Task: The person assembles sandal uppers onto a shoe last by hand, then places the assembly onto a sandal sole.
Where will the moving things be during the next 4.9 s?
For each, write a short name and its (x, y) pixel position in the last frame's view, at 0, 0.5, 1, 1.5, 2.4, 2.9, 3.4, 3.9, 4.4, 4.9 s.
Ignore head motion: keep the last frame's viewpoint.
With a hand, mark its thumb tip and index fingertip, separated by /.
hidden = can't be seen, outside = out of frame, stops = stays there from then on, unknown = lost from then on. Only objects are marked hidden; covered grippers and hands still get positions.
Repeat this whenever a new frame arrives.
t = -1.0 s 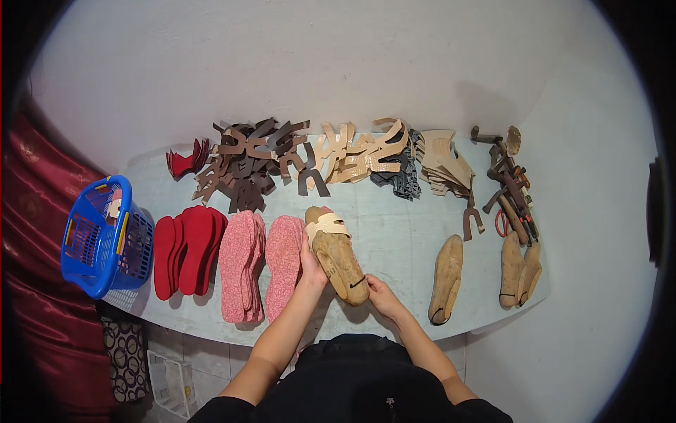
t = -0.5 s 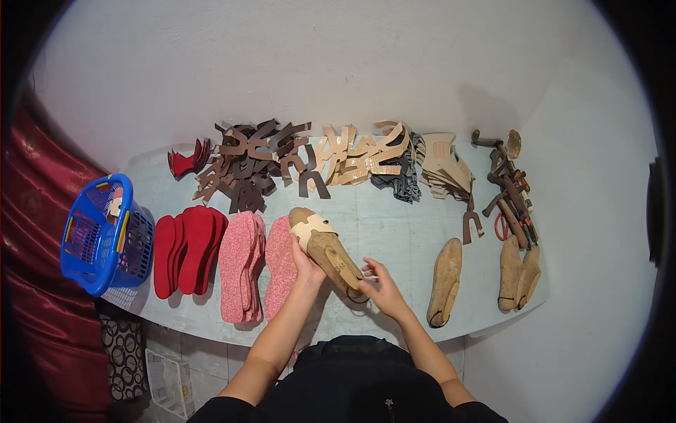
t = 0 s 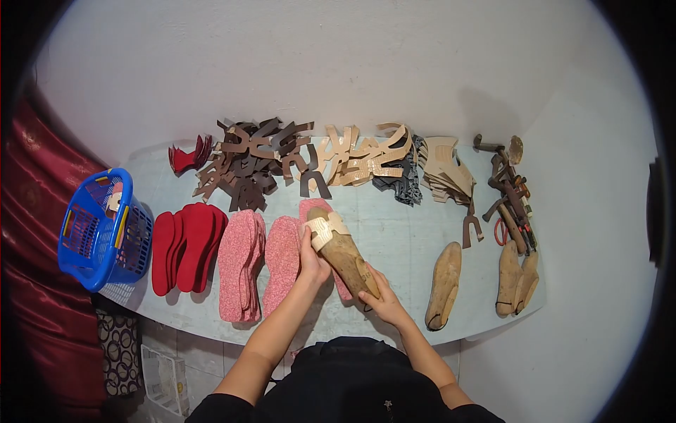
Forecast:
wooden shoe last: (343, 257) (381, 256) (390, 253) stops
pink sandal with beige strap: (327, 232) (309, 232) (351, 250) (361, 259) (362, 261) (355, 264) (355, 266) (352, 265) (352, 264) (363, 258)
left hand: (302, 227)/(322, 220) (277, 217)/(290, 209) (324, 228)/(345, 224) (339, 235)/(353, 234) (338, 246)/(341, 236) (336, 248)/(340, 236) (337, 251)/(344, 241) (336, 249)/(341, 238) (336, 246)/(343, 234) (352, 279)/(352, 267)
right hand: (360, 294)/(367, 265) (386, 287)/(396, 269) (383, 277)/(405, 249) (366, 251)/(362, 244) (368, 257)/(364, 249) (360, 259)/(357, 250) (360, 261)/(357, 255) (360, 256)/(355, 254) (357, 260)/(354, 252) (371, 252)/(365, 245)

